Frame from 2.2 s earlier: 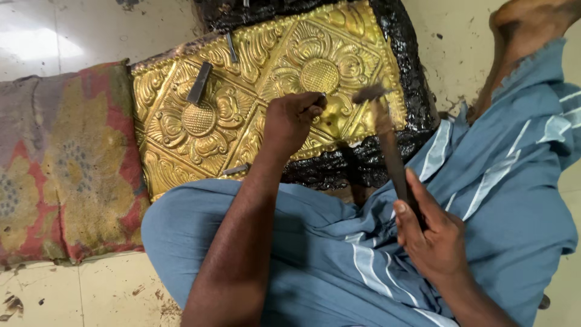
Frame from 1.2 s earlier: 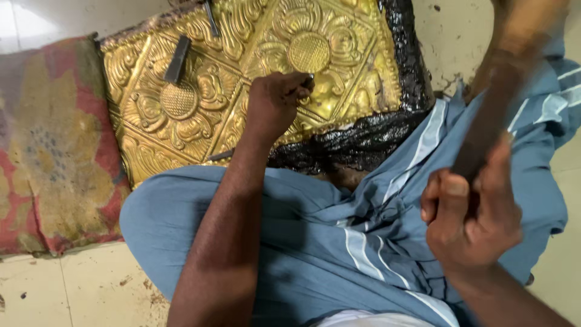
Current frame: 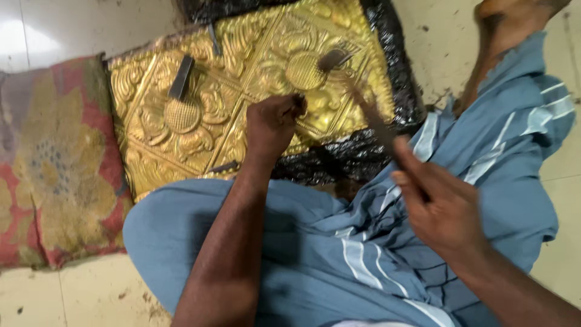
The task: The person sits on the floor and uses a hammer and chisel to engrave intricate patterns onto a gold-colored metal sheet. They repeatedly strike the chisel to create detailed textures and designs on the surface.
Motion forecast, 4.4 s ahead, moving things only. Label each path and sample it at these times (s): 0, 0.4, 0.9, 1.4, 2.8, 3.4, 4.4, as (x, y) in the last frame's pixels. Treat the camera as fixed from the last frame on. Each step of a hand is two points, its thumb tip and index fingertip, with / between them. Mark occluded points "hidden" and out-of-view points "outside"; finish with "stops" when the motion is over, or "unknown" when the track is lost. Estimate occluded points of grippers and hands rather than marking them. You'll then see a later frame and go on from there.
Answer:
wooden-handled hammer: (375, 120) (415, 111) (370, 131) (360, 144) (419, 128) (381, 132) (381, 100)
small steel chisel: (299, 103) (298, 103) (297, 112) (299, 109) (275, 88) (293, 97) (296, 96)
left hand: (296, 104)/(301, 95) (290, 112)/(299, 101) (294, 110)/(301, 97) (293, 115)/(301, 104) (290, 100)/(289, 95) (298, 99)/(292, 94) (297, 105)/(296, 96)
right hand: (397, 179)/(402, 144) (409, 175)/(414, 147) (401, 178)/(402, 145) (401, 181)/(401, 152) (422, 186)/(441, 144) (401, 176)/(404, 140) (393, 160)/(391, 126)

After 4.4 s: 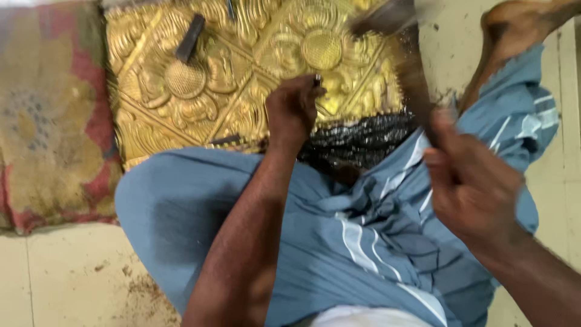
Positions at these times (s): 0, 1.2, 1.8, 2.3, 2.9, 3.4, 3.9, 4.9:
wooden-handled hammer: (418, 95) (389, 111) (414, 112) (390, 124) (423, 142) (405, 149) (438, 125) (436, 120)
small steel chisel: (315, 84) (318, 93) (318, 93) (317, 99) (267, 56) (327, 81) stops
left hand: (314, 93)/(315, 84) (310, 92)/(320, 82) (305, 100)/(319, 89) (309, 100)/(319, 90) (291, 70)/(295, 65) (328, 88)/(328, 81) (325, 87)/(331, 85) (316, 85)/(330, 78)
right hand: (417, 156)/(429, 121) (407, 159)/(411, 124) (403, 162)/(415, 126) (397, 169)/(408, 133) (416, 187)/(433, 152) (405, 190)/(416, 161) (426, 165)/(453, 134) (418, 163)/(444, 132)

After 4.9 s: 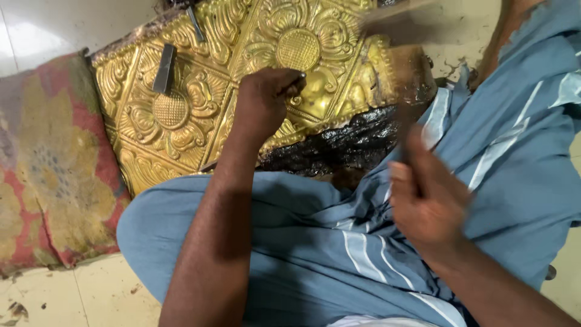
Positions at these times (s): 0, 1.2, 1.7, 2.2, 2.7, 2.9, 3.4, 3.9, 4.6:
wooden-handled hammer: (409, 109) (399, 113) (381, 132) (469, 112) (390, 113) (388, 113) (414, 106) (393, 107) (386, 130)
small steel chisel: (299, 81) (279, 65) (300, 75) (301, 77) (299, 78) (299, 81) (298, 78) (295, 89) (288, 91)
left hand: (285, 85)/(298, 75) (286, 73)/(289, 62) (299, 78)/(301, 71) (294, 88)/(302, 75) (294, 84)/(301, 69) (293, 86)/(299, 72) (290, 90)/(299, 74) (289, 89)/(296, 74) (284, 100)/(290, 89)
right hand: (396, 161)/(419, 123) (395, 164)/(415, 125) (392, 172)/(406, 137) (405, 165)/(430, 136) (394, 160)/(410, 123) (393, 165)/(404, 129) (409, 170)/(409, 139) (390, 163)/(404, 123) (390, 177)/(397, 143)

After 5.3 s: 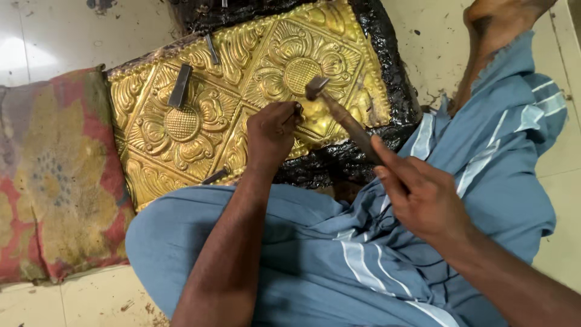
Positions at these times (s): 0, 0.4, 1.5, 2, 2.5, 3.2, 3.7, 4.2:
wooden-handled hammer: (360, 138) (378, 125) (387, 136) (406, 150) (407, 145) (405, 190) (448, 135) (419, 111)
small steel chisel: (297, 112) (299, 107) (304, 106) (267, 108) (256, 96) (303, 92) (308, 96) (302, 86)
left hand: (293, 114)/(300, 100) (295, 118)/(298, 109) (301, 114)/(303, 106) (278, 105)/(271, 103) (264, 97)/(261, 90) (313, 92)/(309, 83) (314, 90)/(311, 87) (311, 91)/(304, 83)
right hand: (385, 174)/(384, 140) (389, 178)/(385, 146) (394, 174)/(394, 143) (412, 192)/(422, 156) (412, 193)/(424, 155) (419, 226)/(413, 198) (459, 196)/(467, 157) (441, 162)/(445, 116)

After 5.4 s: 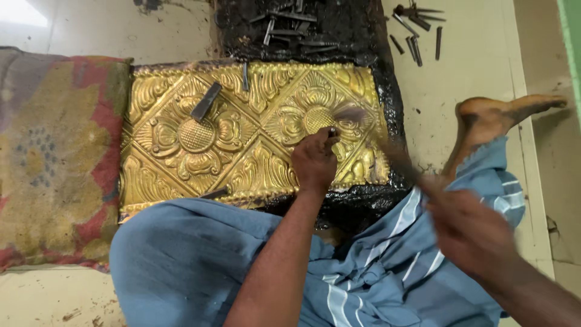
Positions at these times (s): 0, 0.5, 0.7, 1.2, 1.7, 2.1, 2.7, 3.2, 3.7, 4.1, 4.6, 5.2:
wooden-handled hammer: (409, 171) (425, 156) (394, 171) (433, 153) (413, 184) (397, 168) (400, 180) (460, 174) (406, 176) (382, 167) (423, 153) (407, 161)
small steel chisel: (330, 135) (338, 137) (333, 139) (339, 137) (338, 143) (340, 140) (341, 143) (324, 133) (332, 139) (328, 138) (332, 133) (337, 143)
left hand: (330, 137)/(336, 131) (333, 139)/(337, 134) (332, 139)/(337, 131) (332, 141)/(336, 133) (337, 142)/(342, 135) (338, 142)/(343, 136) (341, 143)/(347, 138) (322, 141)/(328, 128) (328, 140)/(332, 135) (329, 137)/(331, 131) (331, 139)/(334, 134) (332, 142)/(335, 132)
right hand: (425, 202)/(427, 166) (443, 211)/(445, 185) (436, 221)/(439, 188) (442, 211)/(448, 186) (429, 214)/(433, 189) (421, 219)/(426, 193) (424, 227)/(427, 202) (447, 219)/(477, 185) (432, 213)/(435, 179) (423, 211)/(416, 177) (442, 206)/(446, 177) (435, 212)/(435, 184)

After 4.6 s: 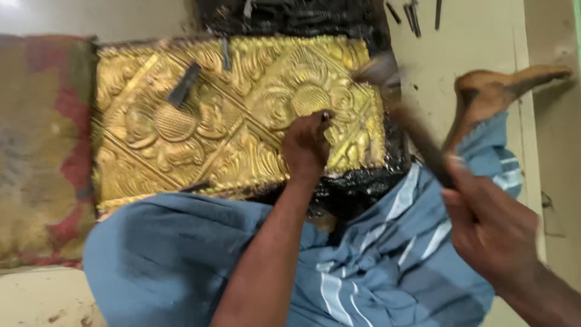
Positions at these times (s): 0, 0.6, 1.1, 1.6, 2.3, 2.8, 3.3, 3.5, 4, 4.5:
wooden-handled hammer: (422, 141) (404, 148) (484, 187) (384, 173) (440, 177) (460, 192) (409, 168) (396, 170) (387, 206) (343, 233)
small steel chisel: (324, 118) (329, 129) (329, 125) (330, 135) (328, 125) (333, 128) (335, 132) (334, 130) (315, 118) (252, 44)
left hand: (322, 125)/(326, 120) (324, 128)/(327, 118) (326, 128)/(331, 121) (323, 130)/(330, 120) (322, 128)/(333, 120) (328, 131)/(337, 125) (326, 133)/(339, 121) (329, 130)/(337, 123) (312, 126)/(318, 108) (252, 39)/(255, 31)
right hand: (441, 197)/(447, 167) (433, 202)/(434, 174) (451, 213)/(452, 199) (420, 216)/(422, 190) (450, 228)/(462, 205) (419, 210)/(426, 182) (427, 212)/(436, 189) (418, 218)/(422, 192) (399, 255)/(399, 232) (361, 247)/(362, 231)

